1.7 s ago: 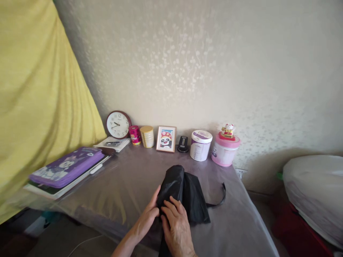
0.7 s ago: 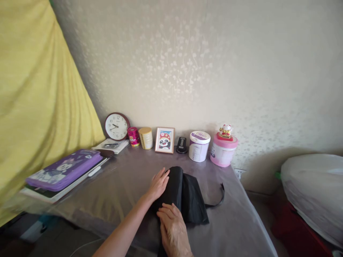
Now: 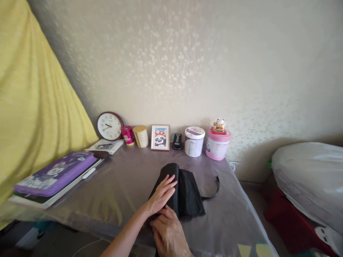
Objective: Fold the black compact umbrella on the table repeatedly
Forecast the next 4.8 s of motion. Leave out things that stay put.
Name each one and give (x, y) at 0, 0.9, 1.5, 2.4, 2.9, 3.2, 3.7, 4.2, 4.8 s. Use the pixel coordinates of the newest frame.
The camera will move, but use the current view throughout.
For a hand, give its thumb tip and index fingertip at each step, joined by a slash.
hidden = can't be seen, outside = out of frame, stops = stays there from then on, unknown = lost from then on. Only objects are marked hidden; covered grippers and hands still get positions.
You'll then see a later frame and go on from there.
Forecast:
black compact umbrella: (175, 191) (171, 191) (173, 191) (171, 192) (170, 189) stops
left hand: (174, 189)/(178, 182) (161, 218)/(170, 187) (158, 219)/(169, 188) (159, 218)/(169, 187) (158, 220)/(168, 189) (164, 214)/(165, 187) (159, 214)/(163, 196) (153, 202)/(152, 184) (150, 191)/(151, 184)
right hand: (154, 227)/(147, 229) (189, 194)/(182, 188) (171, 225)/(165, 225) (187, 199)/(191, 191) (170, 194)/(172, 182) (162, 195)/(164, 183) (157, 203)/(153, 194) (155, 209)/(148, 199) (157, 211)/(155, 192)

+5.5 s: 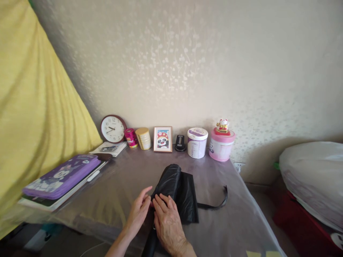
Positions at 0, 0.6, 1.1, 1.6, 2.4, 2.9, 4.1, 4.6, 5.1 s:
left hand: (150, 195)/(152, 187) (179, 188)/(185, 189) (173, 176)/(176, 171) (173, 187)/(177, 183) (165, 206)/(171, 184) (164, 204)/(171, 184) (165, 203)/(170, 184) (165, 203)/(164, 185) (166, 209)/(164, 189)
right hand: (157, 214)/(150, 200) (156, 215)/(151, 200) (153, 215)/(150, 204) (153, 221)/(148, 215) (187, 186)/(182, 179) (185, 224)/(178, 217) (174, 194)/(177, 183) (163, 195)/(164, 182) (160, 193)/(161, 181)

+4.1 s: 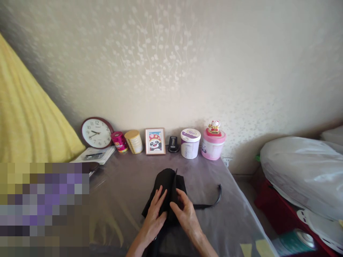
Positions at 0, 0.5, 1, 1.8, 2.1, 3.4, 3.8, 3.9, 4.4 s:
left hand: (164, 211)/(167, 191) (164, 211)/(161, 192) (166, 218)/(162, 196) (159, 210)/(161, 204) (159, 211)/(159, 203) (153, 214)/(159, 202) (164, 223)/(160, 203) (162, 223)/(159, 204) (154, 224)/(158, 204)
right hand: (173, 202)/(174, 189) (161, 204)/(161, 190) (158, 202)/(158, 189) (168, 204)/(161, 199) (164, 186)/(160, 180) (151, 231)/(143, 229) (172, 194)/(171, 186) (169, 193)/(170, 184) (161, 189)/(171, 177)

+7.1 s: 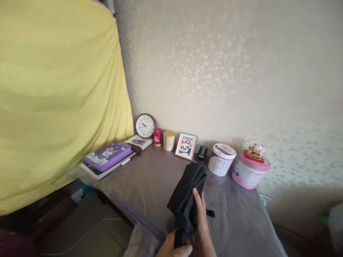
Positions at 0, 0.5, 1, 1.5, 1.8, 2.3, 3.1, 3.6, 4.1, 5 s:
black compact umbrella: (186, 200) (173, 198) (166, 206) (176, 207) (176, 193) (182, 176) (182, 176) (181, 177) stops
left hand: (189, 245)/(189, 243) (172, 243)/(170, 232) (164, 251)/(163, 234) (180, 256)/(181, 248) (170, 230)/(168, 215) (179, 200)/(178, 189) (174, 196)/(174, 181) (177, 200)/(177, 183) (174, 199)/(171, 178) (178, 194)/(176, 177)
right hand: (195, 190)/(195, 184) (177, 185)/(174, 183) (168, 190)/(171, 184) unknown

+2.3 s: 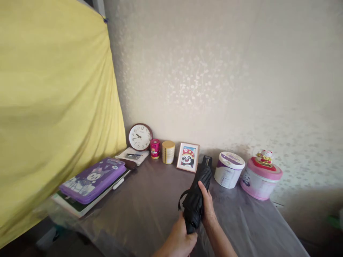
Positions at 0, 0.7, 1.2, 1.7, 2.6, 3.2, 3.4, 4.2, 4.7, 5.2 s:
black compact umbrella: (195, 198) (193, 197) (193, 199) (193, 203) (192, 202) (187, 208) (186, 208) (179, 212) (174, 208) (176, 208)
left hand: (196, 234)/(192, 216) (189, 227)/(184, 204) (194, 233)/(189, 206) (192, 234)/(180, 201) (196, 225)/(187, 200) (192, 222)/(185, 197) (190, 223)/(187, 198) (184, 218)/(184, 205) (179, 214)/(179, 200) (178, 219)/(177, 196)
right hand: (199, 183)/(195, 183) (196, 181)/(194, 183) (198, 183)/(192, 186) (200, 185)/(192, 191) (195, 188)/(190, 191) (189, 190)/(191, 189) (189, 190)/(199, 182) (186, 200)/(179, 200) (183, 201)/(182, 201) (182, 201)/(180, 201)

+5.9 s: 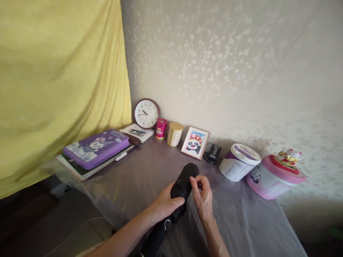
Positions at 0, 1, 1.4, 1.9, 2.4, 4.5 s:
black compact umbrella: (179, 194) (182, 194) (173, 191) (168, 189) (168, 187) (169, 185)
left hand: (182, 199)/(184, 188) (185, 204)/(184, 183) (177, 197)/(176, 184) (170, 191)/(164, 178) (163, 180)/(163, 190) (147, 199)/(153, 176)

